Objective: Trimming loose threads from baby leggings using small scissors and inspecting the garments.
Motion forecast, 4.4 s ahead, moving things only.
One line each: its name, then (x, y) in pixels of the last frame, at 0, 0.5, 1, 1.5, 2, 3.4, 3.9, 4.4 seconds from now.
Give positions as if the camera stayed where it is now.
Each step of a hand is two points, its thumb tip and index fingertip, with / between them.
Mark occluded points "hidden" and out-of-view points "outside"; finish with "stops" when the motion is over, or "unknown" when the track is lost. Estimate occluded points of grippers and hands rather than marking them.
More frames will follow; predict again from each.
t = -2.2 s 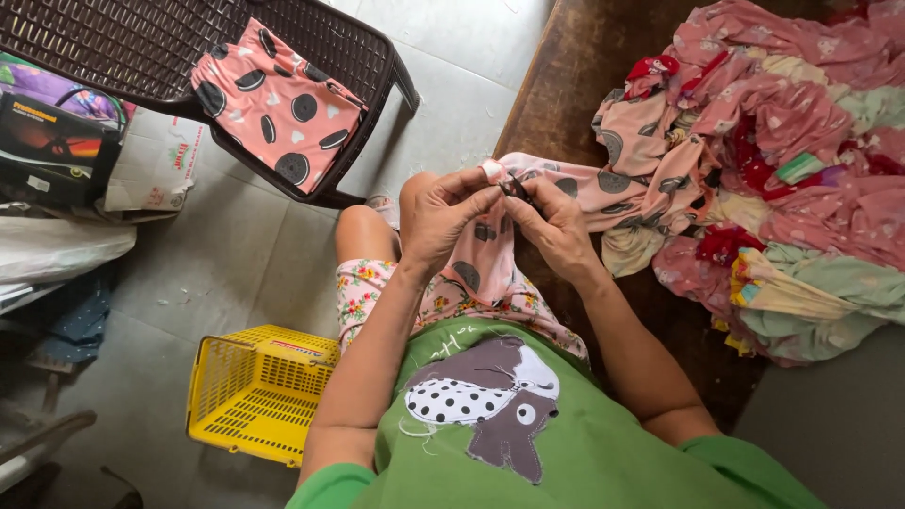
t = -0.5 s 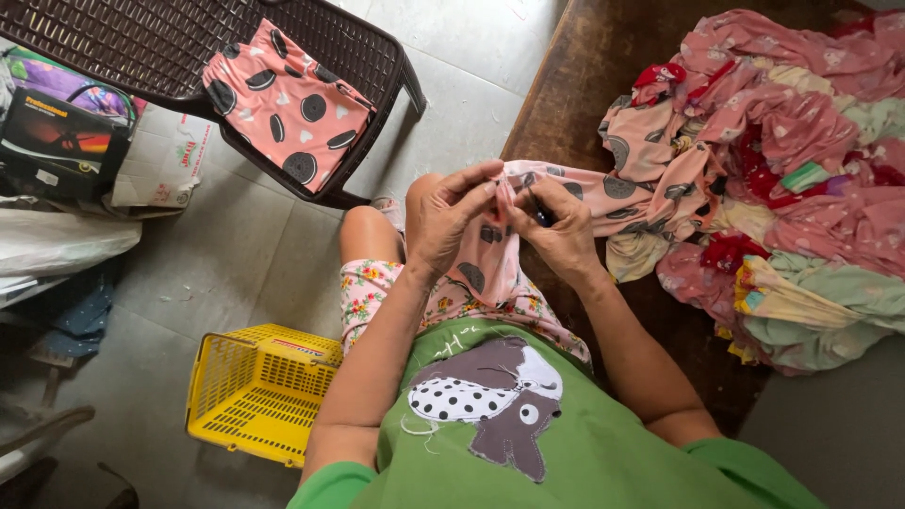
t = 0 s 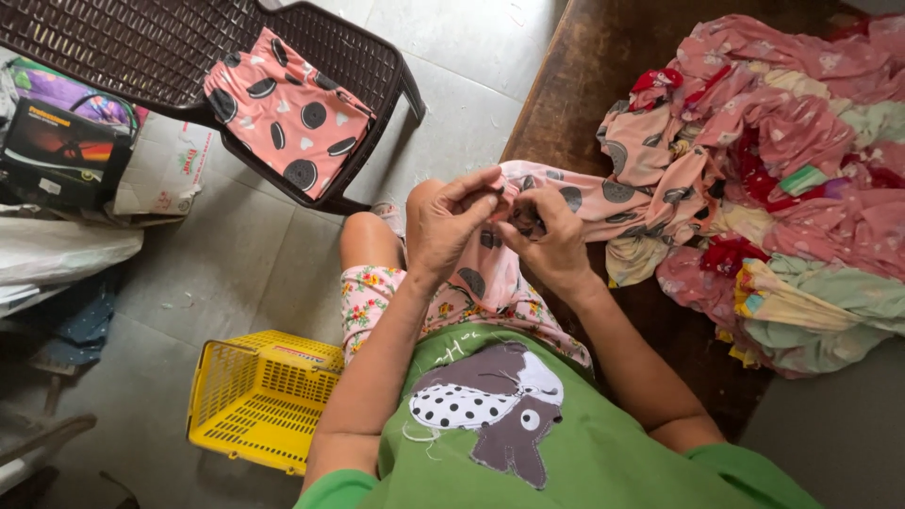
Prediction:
pink cookie-print baby leggings: (509, 233) (511, 235) (507, 232) (507, 231) (506, 228) (508, 231) (508, 231) (548, 211)
small black thread scissors: (526, 216) (564, 187) (565, 186) (550, 190) (521, 194) (515, 192) (515, 192) (568, 212)
left hand: (500, 200)/(498, 171) (497, 200)/(494, 202) (501, 197)/(506, 193) (505, 196)/(510, 188) (492, 181)/(498, 181) (500, 188)/(505, 184) (500, 191)/(505, 186) (502, 162)/(508, 160)
right hand: (501, 221)/(515, 205) (530, 193)/(533, 189) (518, 184)/(526, 176) (512, 194)/(514, 200) (513, 199)/(506, 190) (512, 198)/(512, 212) (509, 199)/(509, 214) (568, 225)/(574, 215)

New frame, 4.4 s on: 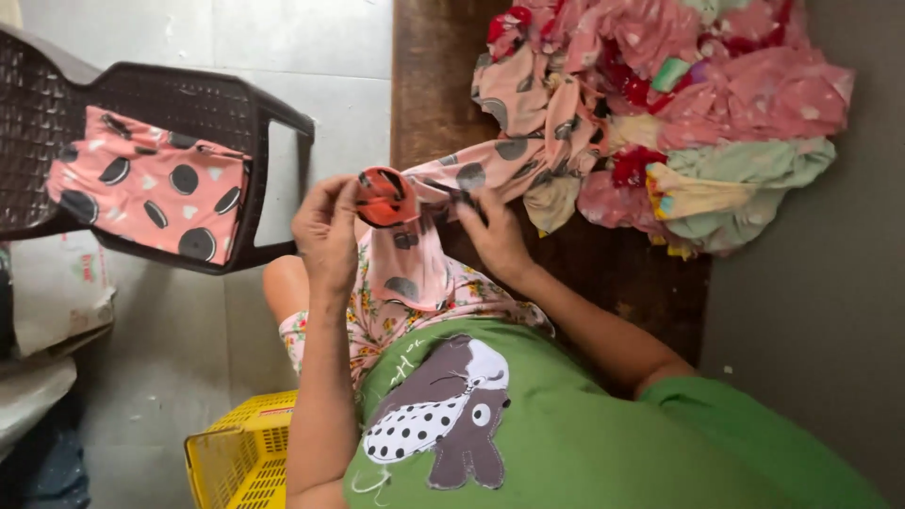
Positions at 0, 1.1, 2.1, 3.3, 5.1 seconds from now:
pink cookie-print baby leggings: (421, 212) (444, 63) (318, 238) (299, 276) (289, 273)
left hand: (353, 182)/(359, 178) outside (254, 221)/(236, 184) (222, 296)/(236, 289) (157, 180)/(172, 165)
right hand: (459, 209)/(463, 196) (882, 22)/(828, 21) (320, 281)/(303, 278) (161, 292)/(200, 283) (312, 336)/(259, 281)

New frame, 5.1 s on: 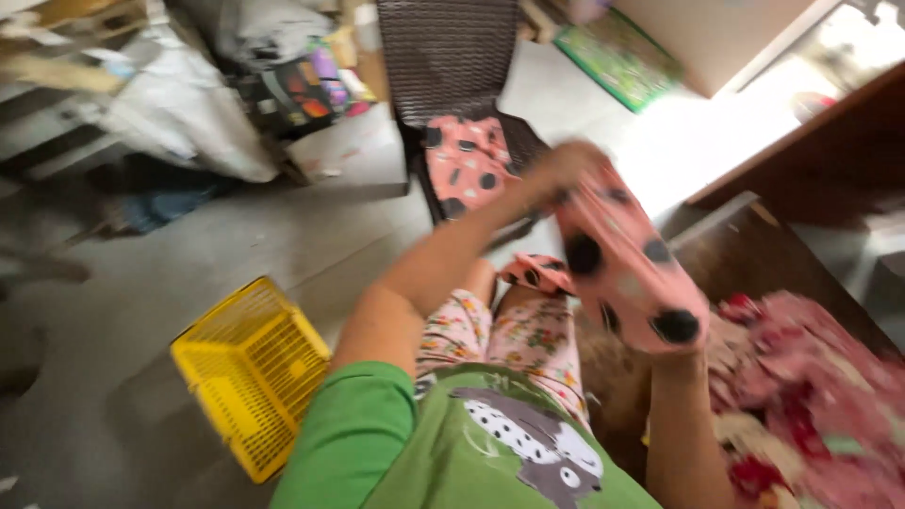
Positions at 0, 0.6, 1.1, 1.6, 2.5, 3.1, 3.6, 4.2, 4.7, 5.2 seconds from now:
pink cookie-print baby leggings: (615, 262) (670, 204) (683, 203) (656, 199) (745, 182) (757, 231) (743, 252) (682, 306) (666, 315) (634, 311)
small black thread scissors: hidden hidden hidden hidden hidden hidden hidden (664, 409) (664, 409) (604, 409)
left hand: (601, 175)/(613, 178) (807, 191)/(751, 159) (759, 135)/(725, 111) (614, 181)/(606, 178) (787, 91)/(713, 89) (751, 221)/(755, 205) (744, 226)/(750, 232) (664, 291)/(664, 291) (648, 308)/(651, 309) (612, 313)/(612, 317)
right hand: (642, 289)/(650, 246) (742, 223)/(784, 178) (748, 213)/(763, 211) (707, 243)/(717, 249) outside (872, 183)/outside (840, 243)/(877, 234) (714, 330)/(724, 326) (691, 354)/(696, 345) (594, 423)/(606, 420)

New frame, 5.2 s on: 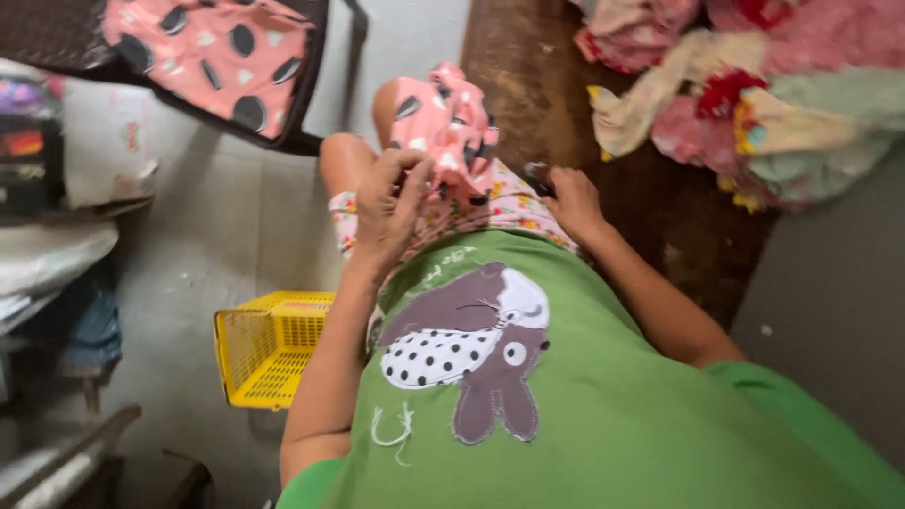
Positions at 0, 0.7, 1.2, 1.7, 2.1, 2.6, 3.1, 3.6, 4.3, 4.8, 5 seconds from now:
pink cookie-print baby leggings: (445, 130) (417, 137) (421, 135) (427, 132) (433, 126) (441, 119) (435, 124) (436, 132) (432, 140) stops
small black thread scissors: (539, 184) (471, 185) (473, 183) (483, 184) (487, 178) (489, 189) (536, 195) (568, 199) stops
left hand: (424, 160)/(430, 161) (440, 171)/(443, 171) (446, 175)/(450, 173) (454, 170)/(457, 168) (462, 166)/(467, 164) (467, 155)/(469, 156) (437, 143)/(442, 145) (417, 141)/(424, 144) (437, 207)/(443, 197) (418, 174)/(427, 172) (381, 143)/(374, 116)
right hand: (542, 198)/(551, 185) (471, 203)/(471, 204) (470, 193)/(480, 208) (482, 200)/(494, 207) (478, 192)/(503, 197) (487, 195)/(505, 202) (546, 188)/(556, 176) (486, 199)/(487, 198) (486, 193)/(491, 189) (492, 195)/(496, 191) (493, 188)/(492, 184)

